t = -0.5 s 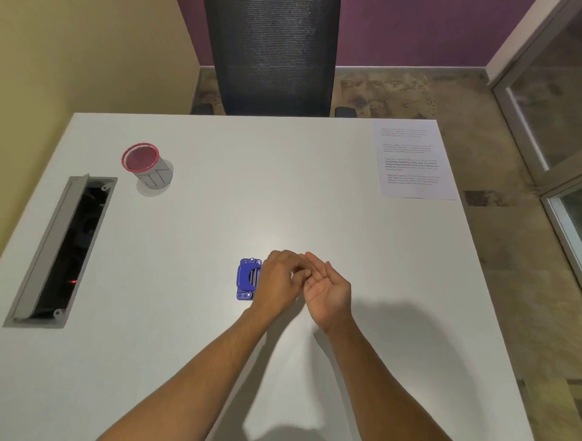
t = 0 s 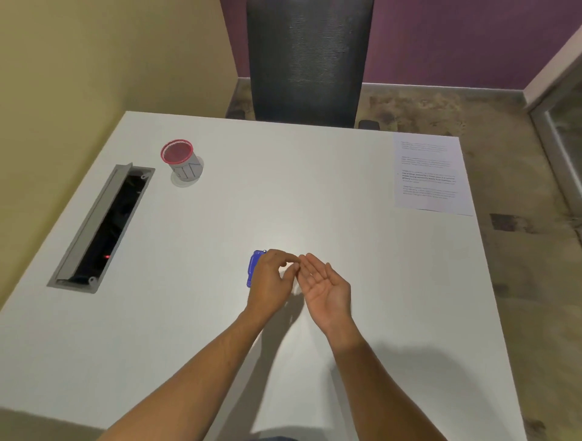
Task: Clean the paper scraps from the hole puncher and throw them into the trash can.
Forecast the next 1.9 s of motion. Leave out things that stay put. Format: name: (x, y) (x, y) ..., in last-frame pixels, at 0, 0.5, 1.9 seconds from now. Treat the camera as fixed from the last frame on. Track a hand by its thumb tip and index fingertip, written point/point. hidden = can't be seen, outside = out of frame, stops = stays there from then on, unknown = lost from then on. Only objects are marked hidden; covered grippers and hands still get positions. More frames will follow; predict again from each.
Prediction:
blue hole puncher: (255, 267) (258, 268) (172, 203)
tiny white paper scraps: (311, 275) (298, 277) (197, 160)
left hand: (294, 265)/(300, 264) (251, 265)/(245, 261) (164, 202)/(169, 199)
right hand: (323, 263)/(306, 258) (307, 265)/(290, 260) (201, 149)/(190, 150)

